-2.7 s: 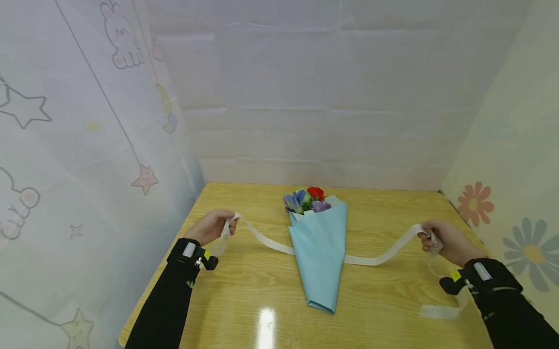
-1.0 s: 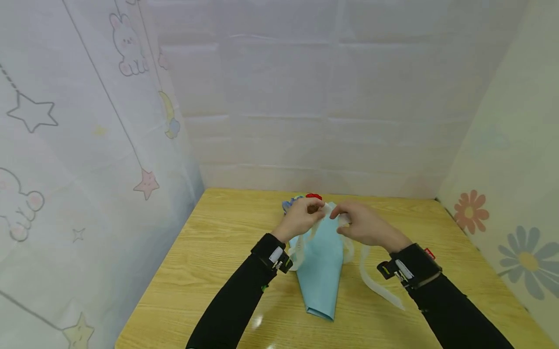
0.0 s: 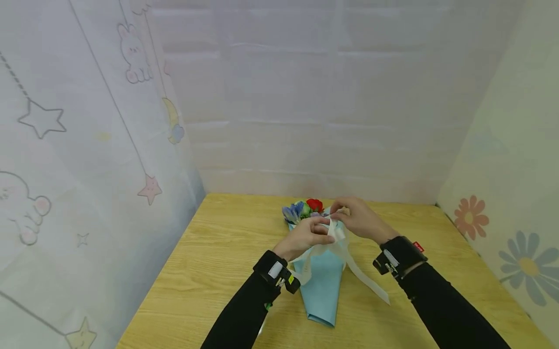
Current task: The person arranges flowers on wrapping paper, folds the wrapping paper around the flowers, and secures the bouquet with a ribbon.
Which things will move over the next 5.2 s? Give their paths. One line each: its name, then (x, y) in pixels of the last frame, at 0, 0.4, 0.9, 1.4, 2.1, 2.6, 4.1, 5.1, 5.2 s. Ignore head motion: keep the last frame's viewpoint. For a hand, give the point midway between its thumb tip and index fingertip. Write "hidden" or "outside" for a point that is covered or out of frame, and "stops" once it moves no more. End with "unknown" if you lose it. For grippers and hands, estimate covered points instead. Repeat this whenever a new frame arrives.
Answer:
long cream ribbon: (332, 244) (329, 241) (330, 240) (323, 234) (322, 233) (319, 233) (321, 242) (320, 245) (322, 248)
left hand: (339, 229) (334, 228) (331, 232) (332, 238) (316, 237) (305, 230) (286, 238) (274, 240) (272, 240)
right hand: (338, 218) (337, 226) (337, 232) (337, 230) (338, 229) (347, 229) (366, 237) (386, 242) (387, 245)

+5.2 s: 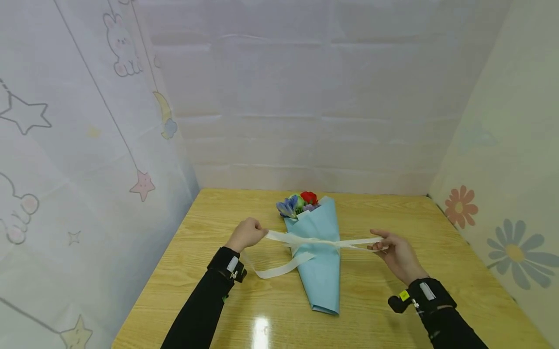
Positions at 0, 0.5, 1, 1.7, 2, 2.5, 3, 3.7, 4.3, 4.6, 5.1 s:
long cream ribbon: (316, 241) (316, 247) (319, 248) (318, 251) (315, 252) (311, 257) (311, 260) (309, 259) (313, 258) (313, 259) hidden
left hand: (267, 235) (263, 236) (258, 242) (251, 244) (244, 246) (229, 252) (224, 255) (252, 240) (261, 257) (245, 262) unknown
right hand: (379, 236) (372, 252) (394, 247) (425, 244) (424, 240) (451, 256) (457, 263) (379, 256) (376, 268) (393, 274) unknown

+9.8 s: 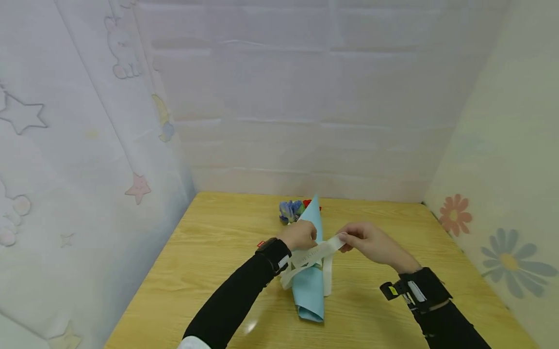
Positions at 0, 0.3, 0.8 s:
left hand: (321, 247) (319, 247) (283, 212)
right hand: (344, 241) (346, 241) (349, 220)

